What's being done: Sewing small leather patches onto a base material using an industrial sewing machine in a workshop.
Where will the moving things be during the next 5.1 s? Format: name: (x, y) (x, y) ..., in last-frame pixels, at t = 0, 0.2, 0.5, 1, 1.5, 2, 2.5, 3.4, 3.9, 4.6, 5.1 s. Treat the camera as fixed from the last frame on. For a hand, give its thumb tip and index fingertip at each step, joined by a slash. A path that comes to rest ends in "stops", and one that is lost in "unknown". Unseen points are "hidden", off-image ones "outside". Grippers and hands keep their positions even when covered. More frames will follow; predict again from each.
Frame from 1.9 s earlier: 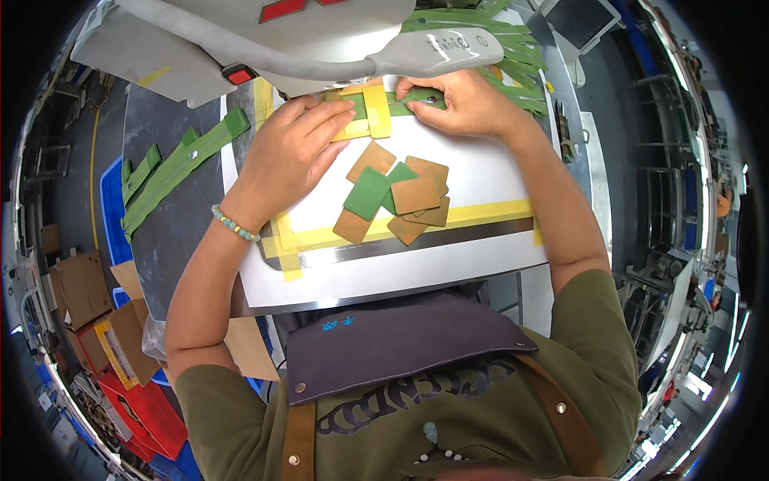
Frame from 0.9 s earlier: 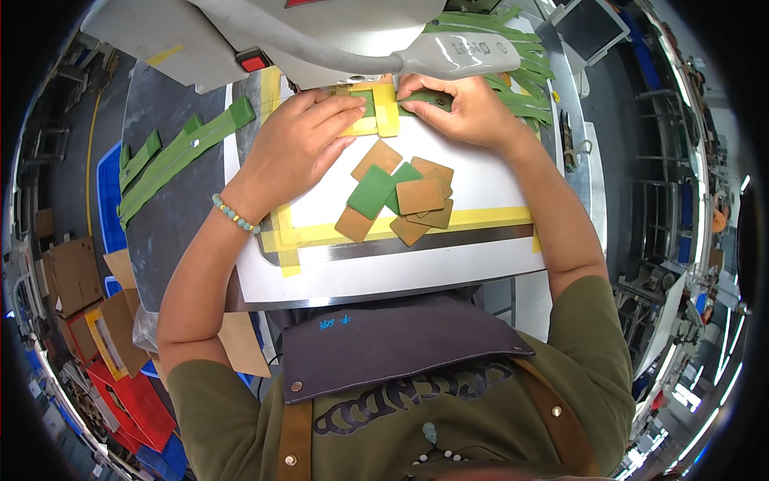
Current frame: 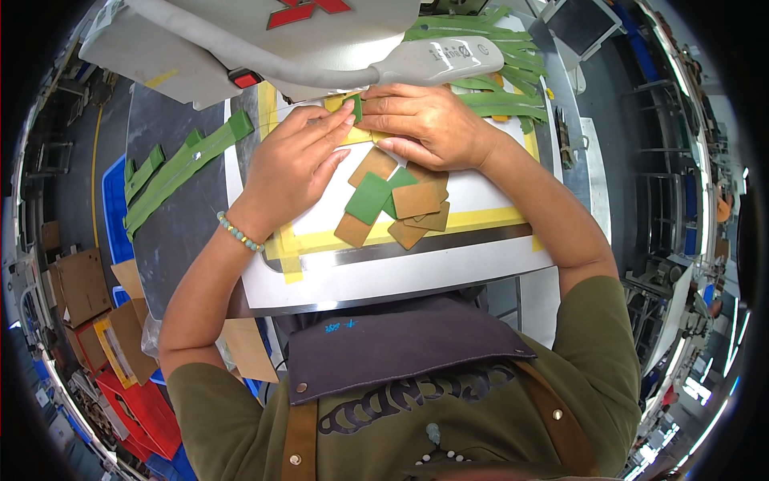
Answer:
green zipper: (451, 105) (455, 103) (457, 104) (462, 104) (460, 102) (462, 98) (467, 95) (475, 92) (479, 87) (408, 159) (269, 193)
folded green leather patch: (353, 108) (355, 110) (355, 109) (356, 109) (356, 108) (355, 106) (353, 104) (348, 103) (348, 103) (361, 128) (334, 123)
left hand: (341, 152)/(346, 125) (342, 151)/(351, 123) (347, 151)/(353, 122) (333, 147)/(352, 122) (332, 144)/(352, 123) (333, 139)/(350, 124) (332, 137)/(351, 119) (321, 132)/(329, 111) (297, 113)/(296, 96) (322, 162)/(317, 121) (307, 123)/(330, 120)
right hand: (382, 144)/(364, 124) (390, 132)/(369, 118) (394, 130)/(372, 120) (387, 137)/(377, 125) (387, 136)/(377, 125) (399, 131)/(383, 119) (400, 132)/(383, 125) (393, 137)/(374, 111) (392, 109)/(382, 85) (405, 178)/(410, 167) (385, 154)/(368, 131)

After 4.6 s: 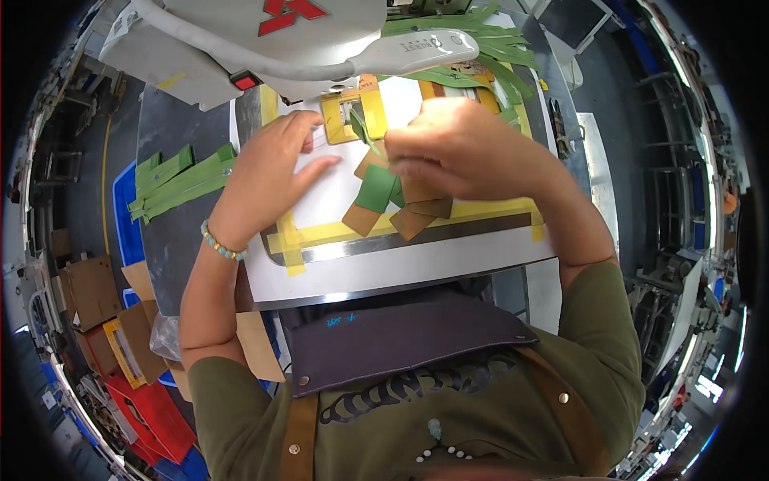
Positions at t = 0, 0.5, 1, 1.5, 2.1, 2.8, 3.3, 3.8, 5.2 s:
green zipper: (402, 150) (274, 185) (293, 174) (187, 142) (202, 145) stops
folded green leather patch: (357, 123) (332, 120) (359, 112) (259, 99) (268, 109) stops
tan-backed green leather patch: (374, 162) (374, 162) (374, 162) (374, 162) (379, 166) (359, 144) (319, 116) (346, 107) (346, 106)
flat green leather patch: (376, 189) (376, 189) (376, 189) (376, 189) (379, 190) (365, 170) stops
left hand: (325, 160)/(319, 121) (307, 121)/(330, 119) (335, 128)/(351, 124) (200, 109)/(219, 119) (178, 119)/(167, 127) (357, 166)/(368, 146) (328, 137)/(337, 121) (329, 137)/(337, 124) (320, 135)/(325, 120)
right hand: (401, 169)/(405, 158) (384, 150)/(367, 129) (376, 123)/(375, 100) (386, 141)/(378, 115) (403, 164)/(403, 145) (381, 128)/(373, 129) (388, 134)/(405, 129) (394, 112)/(378, 109) (380, 131)/(361, 121)

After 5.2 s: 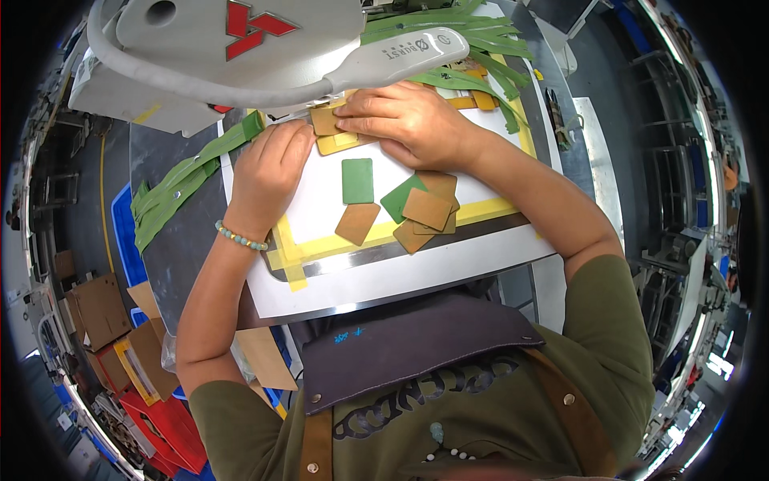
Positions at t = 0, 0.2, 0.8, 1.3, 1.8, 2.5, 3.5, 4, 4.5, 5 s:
green zipper: hidden hidden hidden (446, 46) (434, 96) (419, 95) (425, 101) (434, 89) (438, 85) (442, 86)
left hand: (309, 146)/(312, 130) (314, 143)/(317, 129) (328, 149)/(333, 125) (323, 142)/(324, 128) (324, 145)/(325, 132) (337, 154)/(336, 129) (339, 153)/(337, 128) (328, 152)/(328, 130) (326, 165)/(330, 129) (340, 157)/(339, 127)
right hand: (370, 137)/(350, 129) (371, 139)/(345, 129) (364, 140)/(341, 129) (408, 60)/(402, 41) (381, 113)/(367, 104) (454, 78)/(463, 70) (401, 112)/(388, 109) (378, 142)/(348, 123) (376, 148)/(351, 131) (389, 127)/(366, 120)

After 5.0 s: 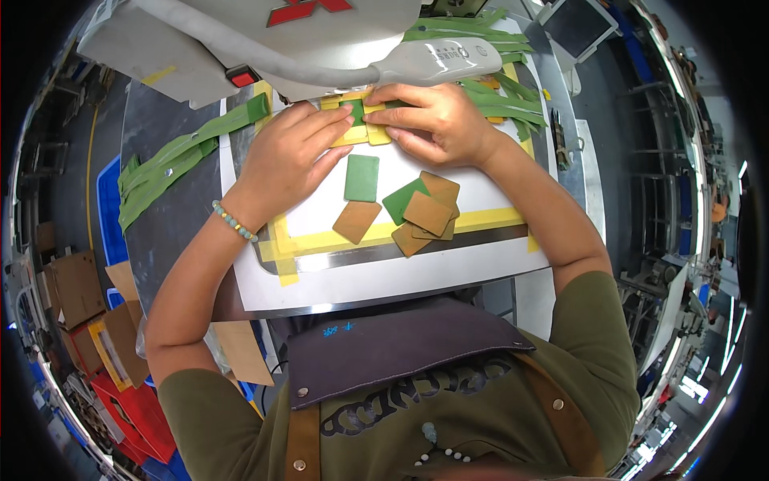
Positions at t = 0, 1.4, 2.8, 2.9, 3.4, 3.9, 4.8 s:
green zipper: (457, 94) (455, 94) (462, 88) (459, 86) (462, 80) (468, 76) (427, 192)
tan-backed green leather patch: (352, 112) (352, 110) (347, 108) (342, 109) (344, 93) (344, 93) (341, 158)
left hand: (344, 152)/(347, 121) (329, 146)/(347, 128) (330, 143)/(342, 124) (328, 142)/(341, 122) (309, 125)/(322, 104) (304, 111)/(320, 98) (341, 162)/(346, 118)
right hand: (397, 127)/(376, 117) (394, 141)/(383, 125) (400, 151)/(377, 130) (397, 152)/(374, 130) (382, 135)/(363, 109) (390, 122)/(375, 98) (384, 227)/(383, 210)

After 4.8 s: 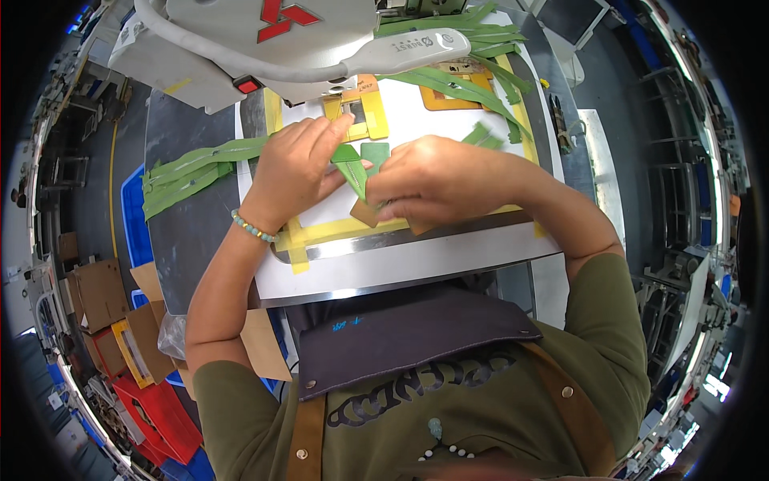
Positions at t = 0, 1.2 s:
green zipper: (427, 180) (159, 179)
tan-backed green leather patch: (342, 153) (267, 129)
left hand: (347, 158)/(347, 117) (192, 148)/(216, 133)
right hand: (385, 213)/(385, 199) (399, 116)/(401, 110)

